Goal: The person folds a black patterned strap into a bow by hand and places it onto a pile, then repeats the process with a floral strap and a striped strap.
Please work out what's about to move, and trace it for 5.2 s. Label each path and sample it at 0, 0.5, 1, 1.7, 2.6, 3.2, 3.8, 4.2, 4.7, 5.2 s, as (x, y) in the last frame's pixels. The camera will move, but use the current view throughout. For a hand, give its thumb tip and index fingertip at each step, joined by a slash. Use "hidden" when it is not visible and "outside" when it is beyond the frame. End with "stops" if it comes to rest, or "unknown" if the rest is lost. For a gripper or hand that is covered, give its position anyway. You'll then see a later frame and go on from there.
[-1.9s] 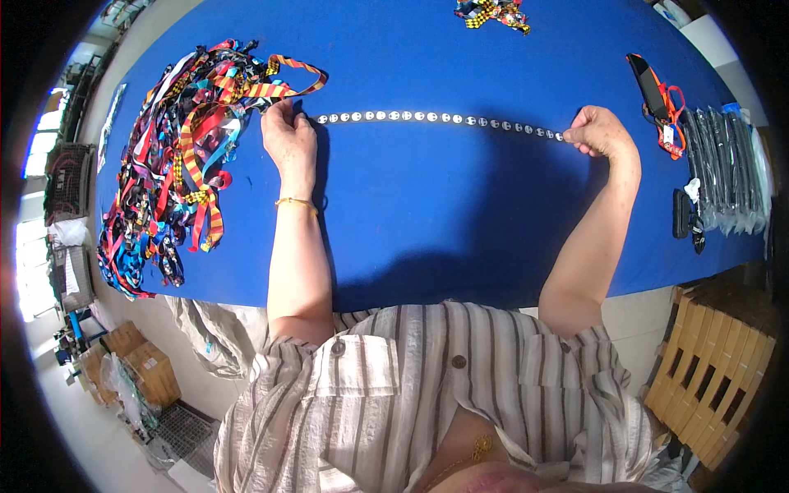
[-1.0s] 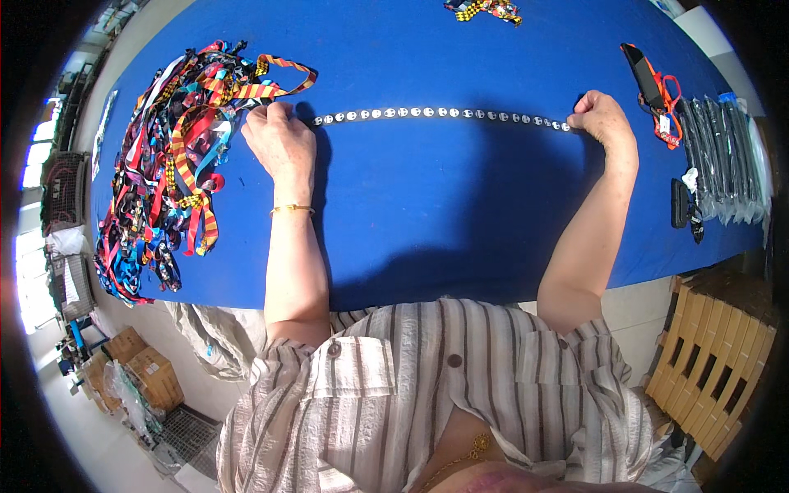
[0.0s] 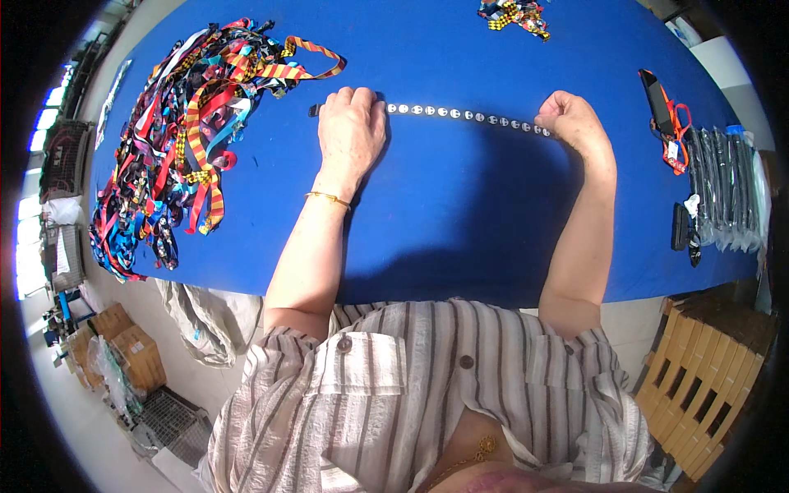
black strap with white skull pattern: (445, 112) (445, 112) (449, 125) (470, 109) (464, 115) (469, 119) (460, 120) (458, 124) (441, 95) (431, 89)
left hand: (380, 103)/(372, 101) (392, 114)/(391, 111) (413, 108)/(410, 107) (452, 77)/(460, 81) (459, 96)/(465, 89) (462, 88)/(469, 97) (453, 90)/(454, 100) (460, 97)/(454, 106) (431, 72)/(437, 82) (402, 56)/(411, 69)
right hand: (540, 121)/(547, 118) (470, 103)/(477, 98) (441, 110)/(440, 103) (473, 74)/(459, 68) (471, 76)/(468, 78) (468, 82)/(466, 81) (459, 86)/(456, 84) (461, 79)/(460, 78) (449, 106)/(445, 102) (445, 110)/(446, 98)

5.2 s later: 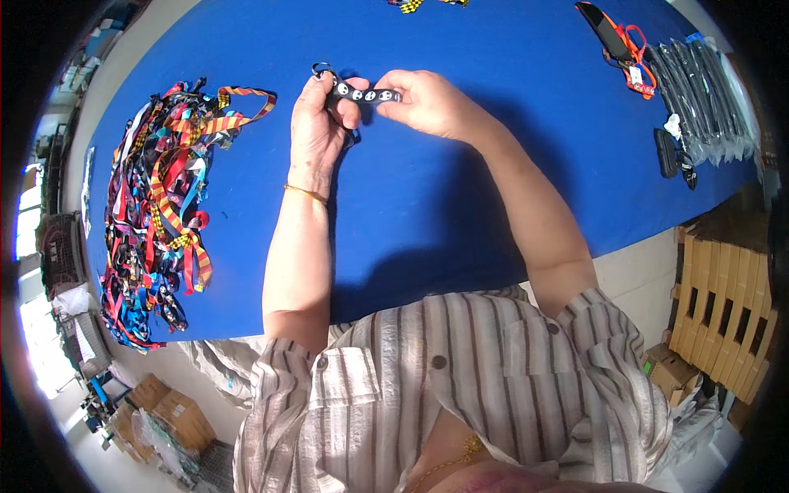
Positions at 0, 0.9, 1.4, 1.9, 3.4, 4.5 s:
black strap with white skull pattern: (361, 95) (382, 96) (383, 101) (379, 88) (374, 92) (370, 88)
left hand: (323, 73)/(336, 82) (359, 80)/(375, 81) (367, 83)/(380, 89) (358, 76)/(369, 87) (361, 79)/(372, 82) (333, 73)/(352, 74)
right hand: (381, 111)/(380, 98) (389, 81)/(385, 91) (387, 81)/(380, 87) (391, 64)/(388, 72) (379, 92)/(390, 95) (391, 72)/(391, 82)

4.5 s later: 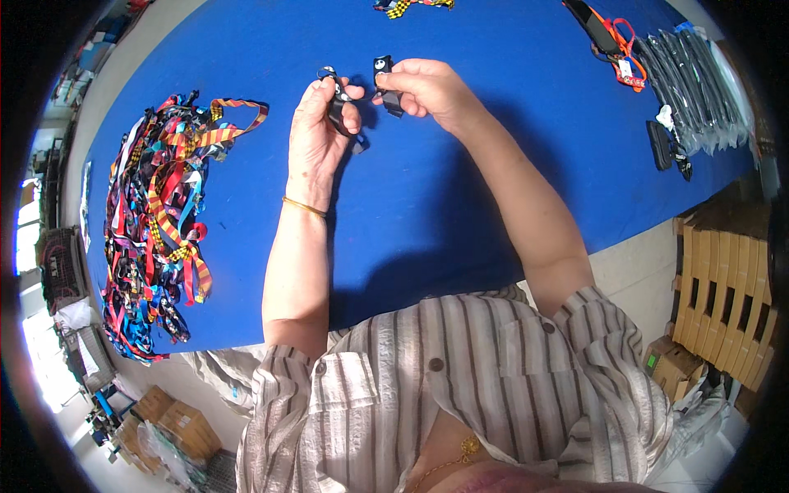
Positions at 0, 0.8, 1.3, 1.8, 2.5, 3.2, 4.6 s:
black strap with white skull pattern: (360, 95) (358, 86) (365, 99) (370, 101) (384, 110) (359, 105) (365, 98)
left hand: (323, 81)/(342, 81) (334, 85)/(338, 87) (346, 88)/(362, 82) (371, 98)/(373, 95) (383, 102)/(383, 103) (352, 90)/(351, 93) (358, 100)/(344, 103)
right hand: (380, 78)/(381, 88) (376, 91)/(387, 101) (374, 105)/(382, 111) (378, 107)/(386, 113) (378, 86)/(380, 96) (370, 100)/(371, 101) (373, 99)/(367, 91)

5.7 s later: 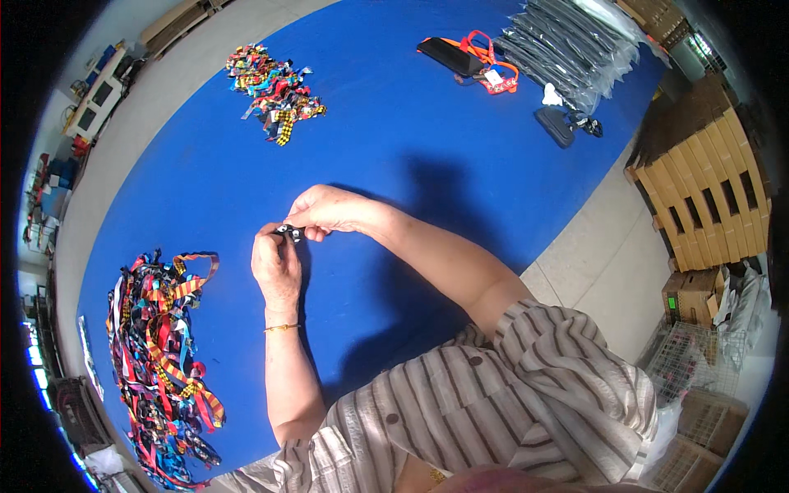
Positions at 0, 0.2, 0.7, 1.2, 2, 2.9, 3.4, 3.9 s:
black strap with white skull pattern: (292, 232) (293, 231) (291, 216) (291, 208) (277, 213) (282, 220) stops
left hand: (286, 234)/(279, 241) (288, 234)/(281, 240) (290, 231)/(283, 235) (285, 225)/(282, 216) (270, 222)/(280, 210) (274, 222)/(280, 216) (274, 222)/(278, 218) (280, 222)/(282, 218)
right hand: (286, 221)/(291, 228) (291, 220)/(293, 226) (289, 193)/(294, 199) (293, 183)/(297, 184) (286, 198)/(290, 199) (287, 201)/(290, 203) (290, 216)/(285, 212) (291, 212)/(278, 206)

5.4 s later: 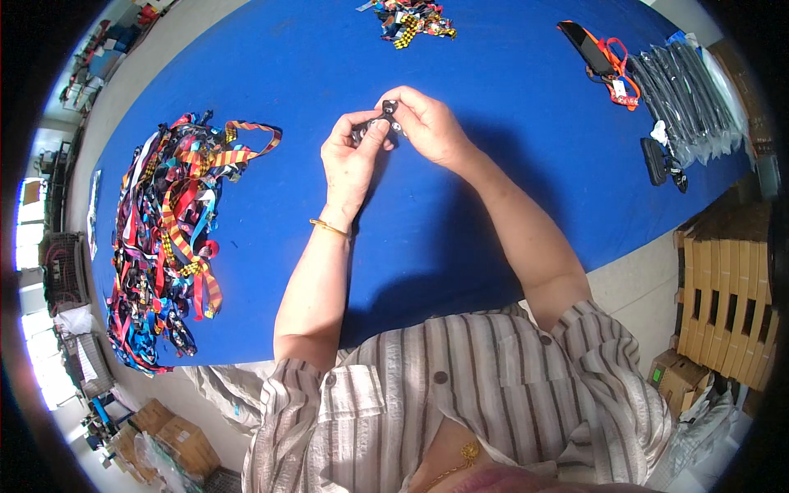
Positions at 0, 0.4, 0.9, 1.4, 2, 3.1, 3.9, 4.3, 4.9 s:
left hand: (384, 124)/(381, 116) (378, 121)/(378, 119) (361, 122)/(367, 115) (365, 123)/(372, 117) (354, 115)/(368, 110) (364, 115)/(380, 124) (358, 112)/(379, 110) (358, 119)/(379, 117) (360, 112)/(382, 124)

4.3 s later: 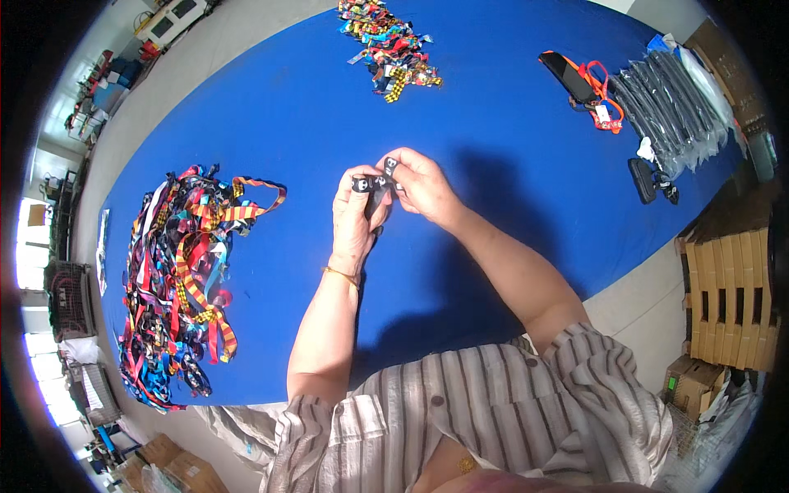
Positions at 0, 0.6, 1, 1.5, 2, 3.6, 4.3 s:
black strap with white skull pattern: (382, 181) (386, 170) (383, 174) (387, 176) (380, 175) (396, 185) (400, 185)
left hand: (358, 175)/(377, 171) (359, 166)/(381, 177) (361, 174)/(382, 168) (379, 175)/(388, 174) (374, 175)/(375, 175) (387, 181)/(391, 185) (392, 183)/(395, 188)

